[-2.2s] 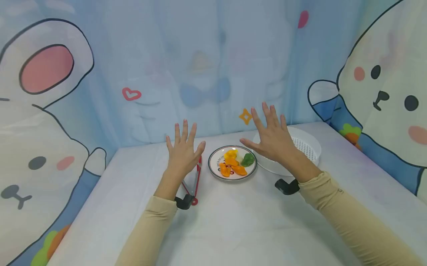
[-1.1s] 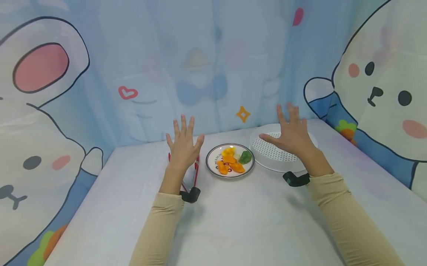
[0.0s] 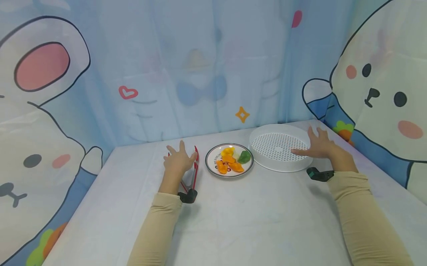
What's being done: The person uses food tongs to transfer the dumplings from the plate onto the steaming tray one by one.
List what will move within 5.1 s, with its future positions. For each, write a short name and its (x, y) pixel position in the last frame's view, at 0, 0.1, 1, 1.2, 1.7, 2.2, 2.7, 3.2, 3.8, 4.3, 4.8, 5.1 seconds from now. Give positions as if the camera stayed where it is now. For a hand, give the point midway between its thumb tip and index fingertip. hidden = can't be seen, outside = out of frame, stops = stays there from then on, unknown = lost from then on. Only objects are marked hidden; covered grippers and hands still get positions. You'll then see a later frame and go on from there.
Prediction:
red-tipped food tongs: (193, 174) (193, 174) (193, 174) (190, 173) (189, 172) (187, 170) (185, 167) (183, 168) (181, 168) (182, 167) (179, 152) (182, 149)
left hand: (201, 146) (201, 149) (208, 162) (203, 160) (201, 159) (196, 161) (196, 165) (193, 164) (193, 162) (193, 162) (190, 149) (196, 148)
right hand: (311, 139) (312, 142) (315, 148) stops

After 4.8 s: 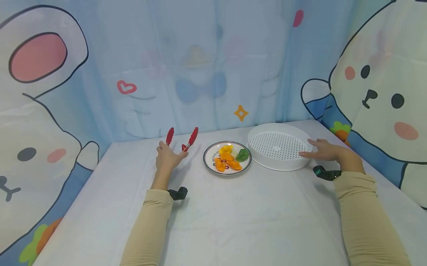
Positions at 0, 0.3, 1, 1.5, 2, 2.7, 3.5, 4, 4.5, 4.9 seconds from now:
red-tipped food tongs: (177, 149) (180, 146) (189, 149) (193, 153) (197, 156) (203, 159) (208, 161) (209, 157) (232, 146) (251, 147)
orange dumpling: (235, 165) (235, 165) (235, 165) (235, 165) (235, 165) (235, 165) (235, 164) (236, 158) (260, 136) (277, 140)
left hand: (188, 147) (194, 145) (204, 149) (207, 153) (213, 156) (221, 159) (225, 161) (226, 157) (246, 146) (264, 146)

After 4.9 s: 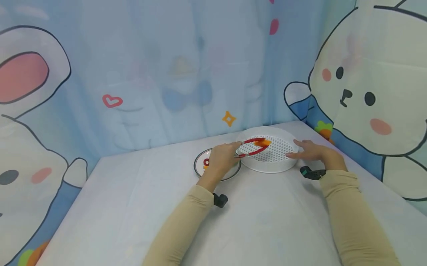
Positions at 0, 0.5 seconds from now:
red-tipped food tongs: (239, 151) (249, 149)

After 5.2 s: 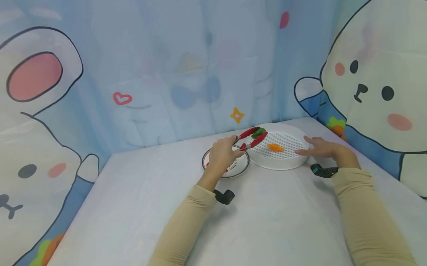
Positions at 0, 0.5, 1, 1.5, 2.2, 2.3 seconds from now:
red-tipped food tongs: (240, 143) (251, 145) (246, 146) (251, 148) (241, 143) (236, 143)
green dumpling: (259, 133) (267, 143) (261, 142) (260, 146) (264, 150) (264, 150)
left hand: (252, 144) (262, 146) (257, 147) (260, 150) (253, 145) (248, 144)

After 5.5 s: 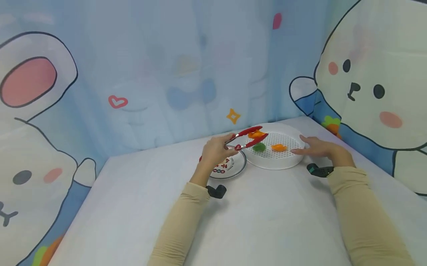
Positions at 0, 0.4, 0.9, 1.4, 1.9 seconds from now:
red-tipped food tongs: (234, 143) (246, 135) (249, 140) (250, 141) (249, 137)
orange dumpling: (256, 134) (261, 128) (261, 136) stops
left hand: (247, 142) (257, 134) (262, 140) (262, 142) (261, 138)

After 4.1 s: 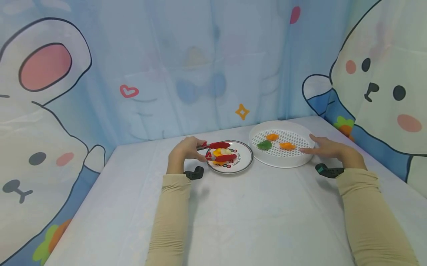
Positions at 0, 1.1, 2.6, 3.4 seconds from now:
red-tipped food tongs: (206, 152) (213, 150) (215, 142) (247, 146)
white dumpling: (228, 152) (231, 149) (235, 137) (264, 139)
left hand: (219, 151) (227, 149) (230, 141) (259, 145)

